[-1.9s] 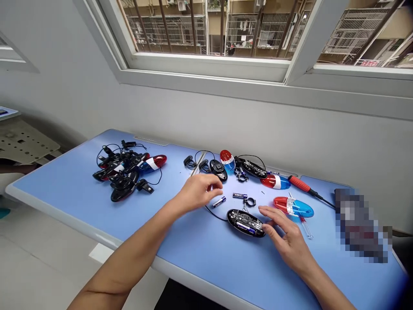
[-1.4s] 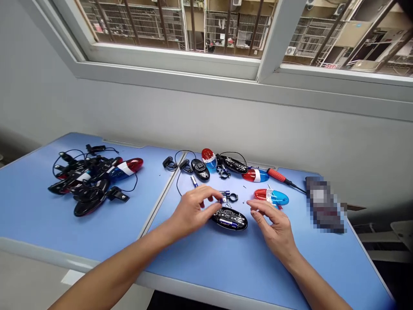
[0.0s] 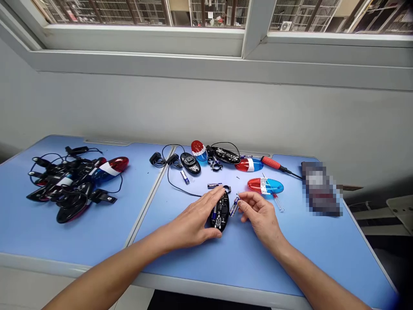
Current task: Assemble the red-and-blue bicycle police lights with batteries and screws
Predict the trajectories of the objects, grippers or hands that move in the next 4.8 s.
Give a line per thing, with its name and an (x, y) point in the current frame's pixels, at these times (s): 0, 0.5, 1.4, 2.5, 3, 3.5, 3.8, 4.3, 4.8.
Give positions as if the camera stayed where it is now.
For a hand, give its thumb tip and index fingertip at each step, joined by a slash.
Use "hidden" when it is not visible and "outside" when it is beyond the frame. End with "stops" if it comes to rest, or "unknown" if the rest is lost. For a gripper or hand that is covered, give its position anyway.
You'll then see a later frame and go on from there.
black oval light base with wired switch: (220, 212) (222, 216) (220, 215) (221, 216) (221, 217) (220, 216) (220, 214) (222, 215) (224, 219)
blue and silver battery: (235, 206) (229, 215) (226, 212) (227, 215) (226, 216) (224, 213) (224, 210) (227, 213) (228, 215)
left hand: (219, 235)/(228, 189) (221, 246)/(229, 193) (219, 244)/(229, 192) (220, 243)/(229, 193) (219, 244)/(229, 194) (218, 241)/(227, 191) (219, 242)/(227, 191) (225, 249)/(226, 190) (214, 226)/(216, 205)
right hand: (238, 200)/(237, 197) (231, 205)/(230, 206) (230, 208)/(228, 209) (230, 207)/(228, 211) (230, 212)/(229, 210) (226, 217)/(220, 207) (224, 213)/(231, 201) (230, 213)/(233, 205) (267, 195)/(263, 179)

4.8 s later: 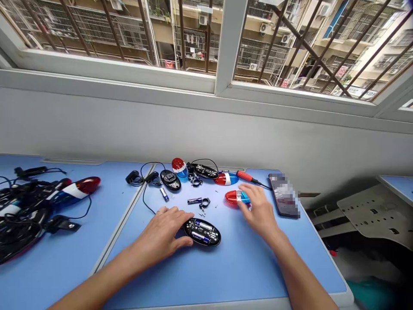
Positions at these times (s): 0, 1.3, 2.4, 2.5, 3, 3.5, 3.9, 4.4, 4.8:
red, white and blue light cover: (239, 198) (210, 217) (203, 225) (205, 225) (207, 226) (208, 222) (207, 223) (203, 231) (200, 227)
left hand: (191, 240)/(194, 219) (192, 223)/(200, 206) (185, 240)/(199, 215) (186, 239)/(199, 216) (191, 242)/(199, 218) (192, 237)/(201, 210) (193, 237)/(197, 218) (201, 251)/(204, 219) (202, 238)/(205, 218)
right hand: (239, 203)/(235, 190) (223, 221)/(222, 216) (214, 234)/(207, 224) (215, 234)/(208, 224) (216, 236)/(207, 220) (210, 233)/(207, 217) (209, 236)/(207, 219) (208, 239)/(202, 219) (209, 234)/(207, 215)

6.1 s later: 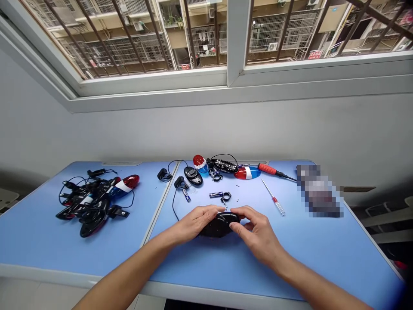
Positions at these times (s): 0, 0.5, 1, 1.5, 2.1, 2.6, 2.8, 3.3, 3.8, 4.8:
tiny screw: (237, 200) (237, 200) (237, 200) (238, 203) (237, 226) (235, 222) (239, 216) (233, 223) (228, 220) (228, 220)
left hand: (220, 210)/(226, 217) (222, 238)/(230, 216) (217, 236)/(224, 214) (215, 237)/(221, 221) (215, 235)/(225, 222) (215, 234)/(225, 222) (214, 237)/(225, 222) stops
right hand: (233, 222)/(228, 213) (236, 217)/(232, 216) (244, 203)/(239, 202) (241, 201)/(239, 205) (239, 224)/(240, 229) (239, 218)/(241, 226) (242, 214)/(244, 222) (238, 222)/(239, 227) (238, 214)/(238, 221) (278, 205)/(282, 204)

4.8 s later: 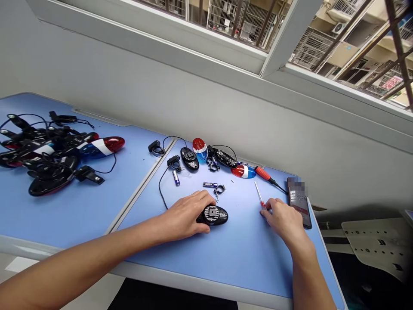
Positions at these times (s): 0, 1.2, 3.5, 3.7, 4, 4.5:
small screwdriver with clear and red handle: (261, 201) (255, 210) (267, 255) (258, 237) (241, 217) (244, 216)
right hand: (266, 209)/(268, 209) (263, 206)/(260, 208) (246, 227)/(242, 221) (250, 219)/(255, 220) (246, 205)/(242, 206) (248, 201)/(247, 204)

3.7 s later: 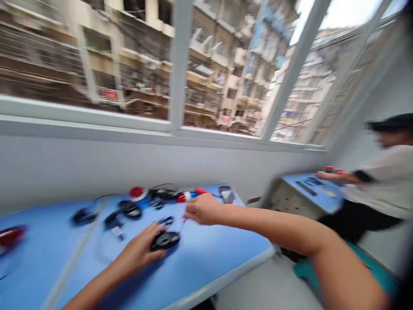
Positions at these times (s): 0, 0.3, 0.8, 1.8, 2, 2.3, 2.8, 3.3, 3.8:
small screwdriver with clear and red handle: (184, 220) (176, 216) (180, 216) (177, 215) (179, 217) (182, 215) (180, 219) (180, 218) (184, 203)
right hand: (184, 217)/(189, 217) (179, 210)/(178, 213) (181, 208)/(183, 211) (179, 208)/(181, 210) (180, 211)/(186, 210) (180, 210)/(187, 210) (178, 215)/(187, 212) (179, 214)/(182, 216) (186, 195)/(189, 200)

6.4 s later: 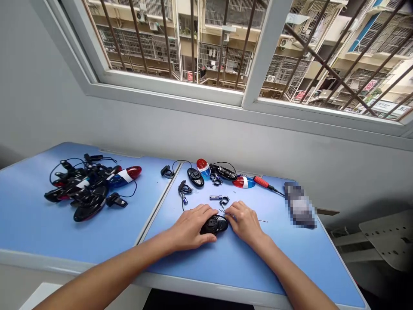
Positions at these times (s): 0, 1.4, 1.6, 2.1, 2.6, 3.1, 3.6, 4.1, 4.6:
small screwdriver with clear and red handle: (257, 220) hidden (264, 231) (254, 217) (243, 216) (242, 215) (236, 213) (232, 209) (234, 208)
tiny screw: (224, 212) (227, 225) (223, 226) hidden hidden hidden hidden hidden hidden
right hand: (228, 214)/(225, 215) (229, 223)/(229, 231) (227, 220)/(231, 227) (269, 205)/(255, 212) (252, 209)/(245, 220) (242, 210)/(244, 219) (239, 206)/(238, 216) (234, 204)/(233, 204) (237, 200)/(235, 202)

